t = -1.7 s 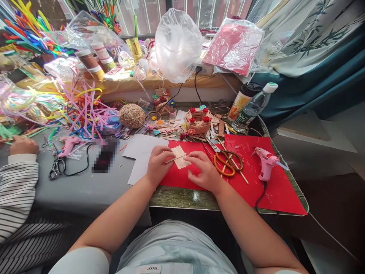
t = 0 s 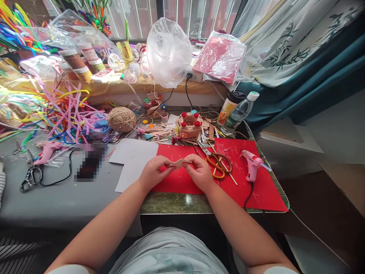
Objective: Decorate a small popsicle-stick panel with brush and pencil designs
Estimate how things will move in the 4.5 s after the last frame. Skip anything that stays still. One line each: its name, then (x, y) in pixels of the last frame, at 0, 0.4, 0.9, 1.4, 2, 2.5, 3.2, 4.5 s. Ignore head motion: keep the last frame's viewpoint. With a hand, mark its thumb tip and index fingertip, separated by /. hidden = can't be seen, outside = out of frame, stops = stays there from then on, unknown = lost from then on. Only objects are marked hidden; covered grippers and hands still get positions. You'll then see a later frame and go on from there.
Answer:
popsicle-stick panel: (179, 164) (176, 164) (168, 149) (169, 152) (171, 160) (165, 153) (172, 160) (172, 159)
left hand: (174, 167)/(172, 167) (168, 161)/(167, 162) (159, 152)/(158, 153) (161, 154)/(159, 154) (163, 155)/(164, 149) (154, 148)/(157, 147) (164, 167)/(164, 166) (163, 154)/(163, 155)
right hand: (184, 163)/(183, 164) (179, 166)/(183, 166) (199, 150)/(193, 150) (196, 149)/(194, 152) (174, 162)/(176, 158) (177, 155)/(179, 157) (176, 155)/(176, 156) (181, 156)/(182, 158)

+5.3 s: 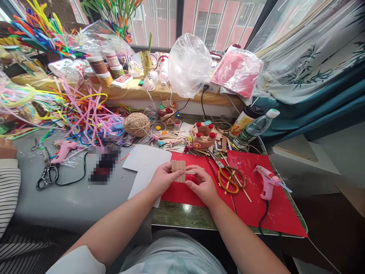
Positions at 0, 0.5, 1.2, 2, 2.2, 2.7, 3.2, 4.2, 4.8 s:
popsicle-stick panel: (179, 170) (188, 169) (185, 171) (192, 170) (191, 170) (193, 169) (195, 168) (195, 167) (185, 171)
left hand: (184, 171)/(182, 168) (187, 175)/(182, 168) (186, 171)/(182, 168) (185, 171)/(182, 177) (185, 172)/(183, 176) (184, 174)/(183, 175) (186, 174)/(182, 175) (172, 165)/(172, 170) (184, 172)/(182, 172)
right hand: (185, 181)/(185, 174) (195, 172)/(195, 173) unknown

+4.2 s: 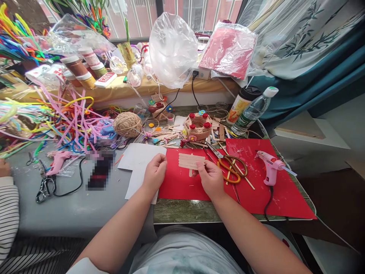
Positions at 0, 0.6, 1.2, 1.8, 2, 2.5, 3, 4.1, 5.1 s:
popsicle-stick panel: (191, 162) (181, 167) (183, 167) (183, 170) (182, 172) (172, 155) (172, 160) stops
left hand: (167, 163)/(168, 167) (180, 169)/(178, 168) (179, 169)/(180, 169) (178, 174)/(179, 175) (178, 173)/(178, 172) (167, 156)/(164, 151) (176, 162)/(174, 156) (159, 148)/(155, 141) (169, 170)/(173, 167)
right hand: (198, 163)/(194, 171) (188, 169)/(186, 174) (189, 168)/(187, 174) (197, 163)/(198, 151) (198, 163)/(196, 154) (200, 164)/(203, 147) (211, 159)/(205, 152) (223, 155)/(210, 145) (202, 166)/(186, 163)

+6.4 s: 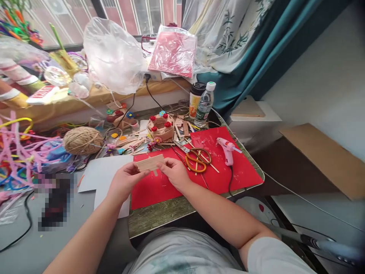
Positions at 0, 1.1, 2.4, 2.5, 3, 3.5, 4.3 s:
popsicle-stick panel: (151, 164) (152, 175) (146, 179) (146, 180) (152, 180) (151, 178) (159, 173)
left hand: (150, 171)/(146, 169) (141, 170)/(139, 179) (134, 177)/(135, 182) (134, 177)/(135, 181) (144, 176)/(140, 183) (144, 174)/(143, 175) (150, 174)/(151, 168)
right hand: (157, 164)/(159, 169) (159, 167)/(160, 177) (178, 167)/(174, 165) (176, 168)/(171, 166) (175, 166)/(166, 161) (177, 160)/(172, 156) (182, 159)/(173, 154)

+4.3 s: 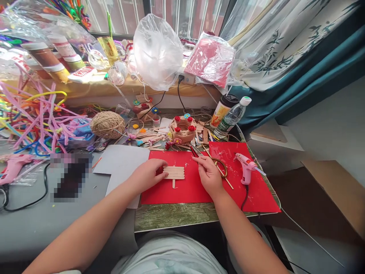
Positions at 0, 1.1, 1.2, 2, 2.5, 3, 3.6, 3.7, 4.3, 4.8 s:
popsicle-stick panel: (174, 174) hidden hidden (171, 175) (171, 175) (171, 175) (171, 175) (171, 175) (157, 174) (157, 169)
red pencil: (197, 155) (207, 172) (204, 173) (187, 173) (185, 173) (184, 173) (184, 173) (184, 174) (171, 171) (179, 165)
white paper sheet with cut-out corner: (121, 167) (121, 167) (121, 167) (121, 165) (124, 170) (101, 136) (134, 123) (131, 126) stops
left hand: (167, 172)/(167, 167) (192, 188)/(191, 163) (192, 187)/(191, 163) (148, 192)/(146, 169) (132, 200)/(119, 172) (106, 171)/(73, 139) (139, 145)/(138, 133) (144, 154)/(146, 148) (151, 183)/(156, 170) (151, 183)/(155, 172)
right hand: (201, 165)/(193, 158) (198, 167)/(195, 164) (197, 167)/(195, 165) (183, 177)/(179, 172) (180, 178)/(177, 171) (180, 177)/(177, 171) (179, 178)/(177, 171) (179, 180)/(177, 171) (165, 179)/(161, 171) (168, 154)/(162, 152)

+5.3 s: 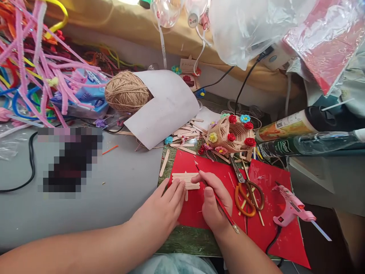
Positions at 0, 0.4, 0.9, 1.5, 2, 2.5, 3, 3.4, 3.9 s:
red pencil: (217, 197) (211, 187) (211, 184) (212, 186) (218, 193) (224, 180) (238, 182) (228, 199) (212, 185)
left hand: (182, 219)/(188, 193) (177, 212)/(178, 189) (174, 209)/(177, 188) (174, 207)/(175, 189) (174, 204)/(175, 189) (175, 197)/(175, 189) (182, 214)/(180, 220) (171, 185)/(175, 187) (177, 195)/(175, 194)
right hand: (203, 186)/(197, 172) (195, 178)/(189, 178) (194, 177)/(190, 182) (191, 177)/(192, 183) (194, 180)/(194, 182) (206, 169)/(206, 172) (224, 166)/(224, 168) (204, 181)/(204, 180) (193, 177)/(191, 177)

